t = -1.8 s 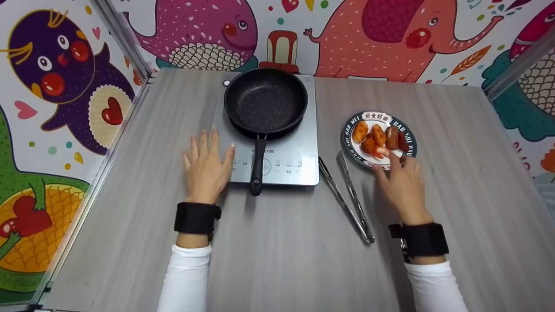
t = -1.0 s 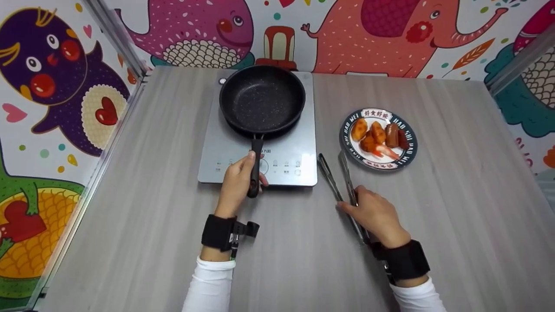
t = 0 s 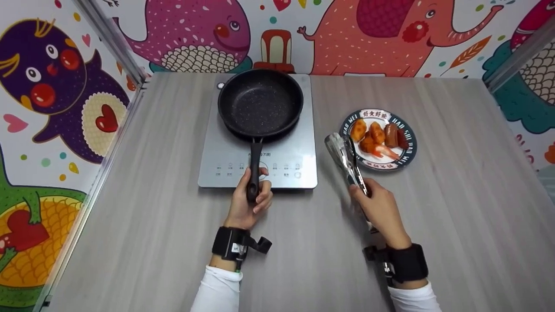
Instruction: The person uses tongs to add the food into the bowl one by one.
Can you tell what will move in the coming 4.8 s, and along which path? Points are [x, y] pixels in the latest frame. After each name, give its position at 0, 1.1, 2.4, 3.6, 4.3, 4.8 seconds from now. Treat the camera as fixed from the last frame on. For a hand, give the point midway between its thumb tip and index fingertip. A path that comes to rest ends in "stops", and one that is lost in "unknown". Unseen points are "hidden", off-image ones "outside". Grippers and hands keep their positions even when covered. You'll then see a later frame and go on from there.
metal tongs: [352, 175] [352, 152] [355, 149] stops
orange chicken wing: [358, 131] [358, 131] [359, 131] [363, 126] [360, 123] [362, 115]
right hand: [353, 188] [349, 152] [356, 147] stops

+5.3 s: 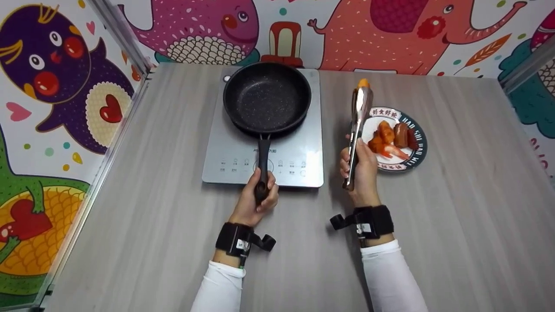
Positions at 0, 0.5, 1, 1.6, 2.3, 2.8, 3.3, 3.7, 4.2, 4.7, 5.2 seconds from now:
metal tongs: [356, 137] [327, 120] [311, 105] [301, 98] [303, 98] [305, 98] [305, 101] [307, 98] [321, 112] [342, 129] [350, 148]
orange chicken wing: [363, 88] [313, 69] [284, 71] [274, 79] [276, 82] [279, 84] [280, 88] stops
right hand: [353, 142] [326, 132] [313, 119] [302, 109] [305, 110] [307, 112] [307, 116] [307, 107] [320, 120] [341, 141] [347, 151]

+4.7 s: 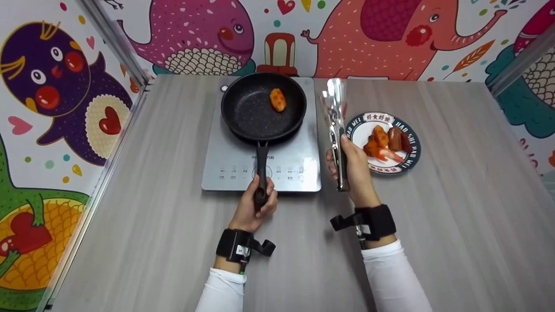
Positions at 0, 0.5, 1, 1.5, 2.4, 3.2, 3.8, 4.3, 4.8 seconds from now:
metal tongs: [337, 134] [346, 153] [357, 165] [359, 165] [354, 168] [353, 168] [354, 154] [335, 140] [320, 117]
reddish chicken drumstick: [372, 149] [372, 149] [372, 149] [372, 149] [364, 143] [362, 137] [366, 113] [338, 92] [306, 64]
right hand: [337, 146] [344, 156] [353, 165] [357, 167] [353, 166] [353, 167] [352, 159] [335, 151] [319, 130]

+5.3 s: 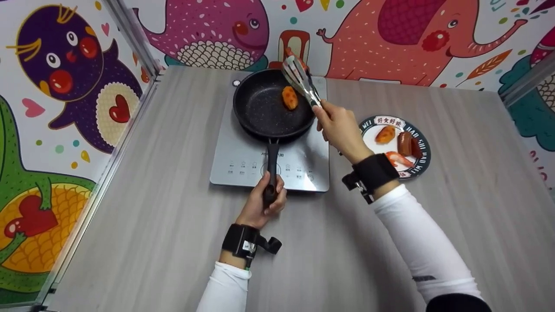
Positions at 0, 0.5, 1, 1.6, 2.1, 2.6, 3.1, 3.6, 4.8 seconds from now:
metal tongs: [315, 101] [305, 107] [296, 105] [290, 102] [294, 99] [310, 95] [328, 106] [334, 128] [347, 142]
reddish chicken drumstick: [291, 62] [284, 85] [275, 85] [270, 88] [274, 92] stops
right hand: [315, 116] [307, 119] [298, 114] [292, 112] [296, 110] [306, 103] [325, 115] [332, 133] [348, 150]

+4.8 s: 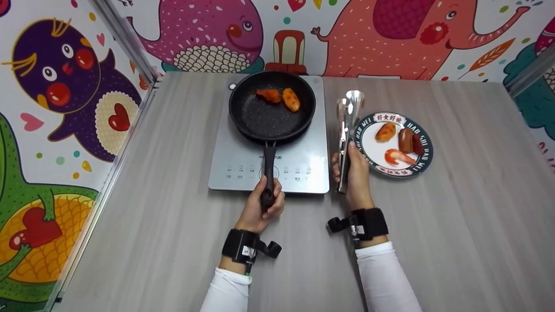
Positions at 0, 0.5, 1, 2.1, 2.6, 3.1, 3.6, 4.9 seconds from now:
metal tongs: [345, 142] [357, 144] [367, 154] [375, 152] [374, 152] [375, 151] [378, 149] [342, 135]
orange chicken wing: [386, 133] [386, 133] [386, 133] [386, 133] [386, 127] [386, 126] [396, 119] [343, 79]
right hand: [346, 150] [356, 144] [368, 148] [377, 148] [376, 148] [376, 149] [381, 145] [339, 142]

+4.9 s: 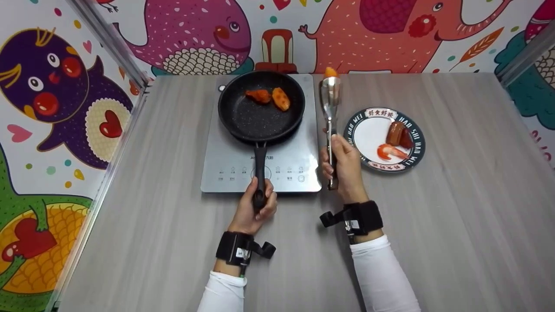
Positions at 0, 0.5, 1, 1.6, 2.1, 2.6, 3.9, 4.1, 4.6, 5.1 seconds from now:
metal tongs: [331, 133] [310, 142] [307, 144] [305, 146] [302, 137] [289, 111] [264, 109] stops
orange chicken wing: [330, 76] [295, 93] [290, 97] [284, 109] [279, 106] [257, 98] [239, 103] [239, 104] [242, 110] [244, 110]
right hand: [329, 140] [309, 148] [306, 151] [304, 151] [301, 146] [290, 121] [266, 120] [263, 121] [261, 123] [262, 118]

